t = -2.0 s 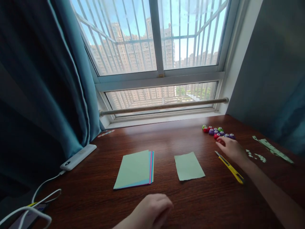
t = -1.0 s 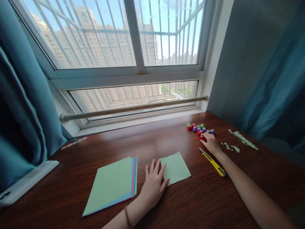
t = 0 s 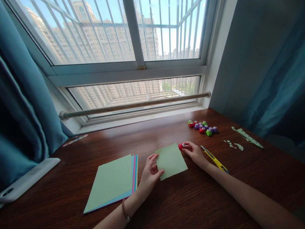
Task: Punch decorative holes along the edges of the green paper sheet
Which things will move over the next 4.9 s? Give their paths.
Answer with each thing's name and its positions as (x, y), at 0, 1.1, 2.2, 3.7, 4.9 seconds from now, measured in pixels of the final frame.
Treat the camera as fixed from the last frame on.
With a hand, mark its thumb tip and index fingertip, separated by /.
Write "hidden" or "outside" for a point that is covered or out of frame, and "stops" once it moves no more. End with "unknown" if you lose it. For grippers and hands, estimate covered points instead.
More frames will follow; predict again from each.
small green paper sheet: (171, 161) (172, 163) (173, 167) (173, 168) (174, 169)
red craft punch: (182, 146) (181, 149) (178, 152) (178, 152) (181, 153)
left hand: (164, 170)/(160, 156) (165, 171)/(162, 157) (166, 175)/(166, 160) (164, 175)/(162, 158) (178, 156)/(181, 148)
right hand: (183, 150)/(182, 145) (182, 152)/(182, 148) (180, 155)/(178, 152) (180, 155)/(178, 149) (178, 148)/(178, 141)

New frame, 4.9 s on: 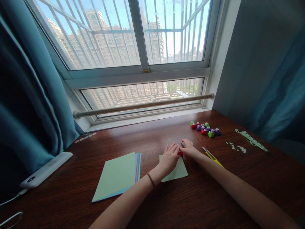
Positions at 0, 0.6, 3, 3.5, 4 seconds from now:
small green paper sheet: (174, 167) (174, 167) (160, 156) stops
red craft punch: (181, 152) (181, 151) (165, 142) stops
left hand: (179, 155)/(182, 147) (181, 156)/(182, 151) (172, 146)/(170, 142) unknown
right hand: (179, 148)/(180, 141) (180, 148)/(180, 143) (178, 149)/(178, 148) (179, 147)/(180, 147) (220, 136)/(219, 135)

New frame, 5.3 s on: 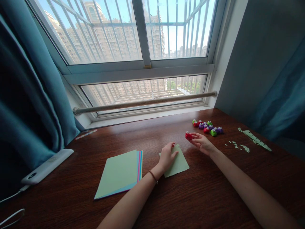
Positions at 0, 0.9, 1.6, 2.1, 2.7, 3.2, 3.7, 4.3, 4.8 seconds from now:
red craft punch: (188, 135) (185, 142) (194, 136) (194, 129) (181, 127) (173, 144) (165, 141) stops
red craft punch: (206, 130) (206, 130) (206, 130) (206, 130) (206, 130) (206, 130) (206, 130) (183, 135) (173, 137)
purple craft punch: hidden hidden hidden hidden hidden hidden hidden (180, 133) (170, 136)
bunch of colorful craft punches: (207, 127) (207, 127) (207, 127) (207, 127) (207, 127) (207, 127) (200, 125) (174, 128) (162, 128)
left hand: (177, 152)/(176, 143) (181, 156)/(172, 150) (174, 149)/(172, 149) (174, 150)/(173, 149) (174, 150)/(173, 150) (178, 147)/(175, 142) (170, 143)/(167, 140) (171, 143)/(168, 141) (173, 145)/(170, 142)
right hand: (191, 141)/(191, 135) (186, 146)/(184, 141) (192, 139)/(192, 135) (194, 131)/(194, 129) (180, 129)/(180, 128) (186, 136)/(185, 134) (203, 121)/(202, 120) (171, 124)/(170, 121) (165, 124)/(167, 121)

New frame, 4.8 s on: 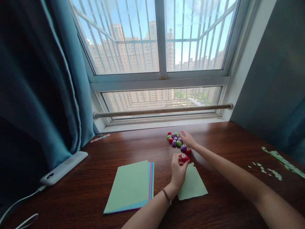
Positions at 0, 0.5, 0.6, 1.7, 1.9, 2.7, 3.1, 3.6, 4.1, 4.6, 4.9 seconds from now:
small green paper sheet: (191, 183) (191, 183) (191, 183) (191, 183) (191, 183) (189, 182) (186, 180) (181, 173) (182, 174) stops
red craft punch: (184, 158) (185, 159) (184, 159) (226, 138) (226, 138) (227, 141) stops
red craft punch: (188, 151) (185, 144) (184, 143) (185, 144) (185, 144) (185, 143) (195, 154) (200, 164) (199, 165) (198, 166) (196, 168)
left hand: (189, 160)/(186, 157) (188, 161)/(186, 157) (187, 160)/(185, 156) (195, 172)/(197, 164) (195, 172)/(198, 166) (180, 176)/(172, 168) (179, 172)/(174, 170) (175, 161)/(173, 163) (175, 162)/(174, 164) stops
right hand: (179, 135)/(180, 131) (180, 147)/(183, 134) (180, 146)/(184, 133) (223, 139)/(224, 138) (222, 139)/(225, 138) (185, 147)/(181, 140) (191, 152)/(192, 153) (200, 164)/(198, 158) (198, 167)/(196, 161) (196, 170)/(195, 164) (195, 171)/(195, 165)

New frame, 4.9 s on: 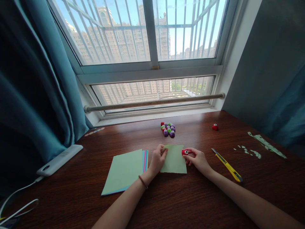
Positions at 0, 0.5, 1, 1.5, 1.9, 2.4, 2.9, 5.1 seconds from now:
small green paper sheet: (173, 159) (177, 162) (179, 165) (178, 164) (178, 163) (178, 163) (178, 163) (170, 155)
red craft punch: (185, 153) (186, 153) (186, 154) (186, 154) (186, 155) (187, 153) (186, 153) (174, 145)
left hand: (167, 150)/(166, 152) (169, 153)/(168, 156) (169, 156)/(169, 156) (170, 155)/(168, 155) (171, 153)/(170, 145) (186, 160)/(192, 151) (183, 161)/(190, 151) (173, 145)/(173, 143)
right hand: (184, 156)/(185, 151) (185, 155)/(185, 152) (184, 156)/(186, 153) (184, 157)/(186, 152) (189, 148)/(190, 144) (188, 151)/(186, 143) (187, 151)/(184, 143) (187, 153)/(188, 153)

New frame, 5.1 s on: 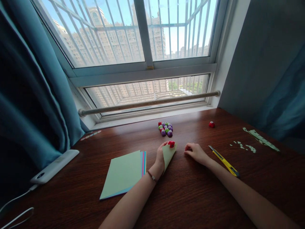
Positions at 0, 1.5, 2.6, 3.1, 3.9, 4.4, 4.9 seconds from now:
small green paper sheet: (168, 155) (176, 163) (176, 163) (173, 164) (172, 165) (166, 163) (169, 160)
red craft punch: (171, 144) (202, 131) (218, 125) stops
purple craft punch: (170, 134) (170, 134) (170, 134) (170, 134) (175, 136) (184, 149) (182, 152)
left hand: (170, 144)/(170, 142) (184, 155)/(182, 146) (183, 157)/(184, 151) (175, 175)/(175, 163) (178, 179)/(175, 162) (163, 161)/(154, 158) (165, 158)/(164, 156)
right hand: (185, 151)/(185, 152) (198, 134)/(199, 129) (216, 127)/(219, 123) (183, 135)/(183, 133) (175, 139)/(175, 134) (184, 153)/(183, 146) (182, 157)/(182, 150)

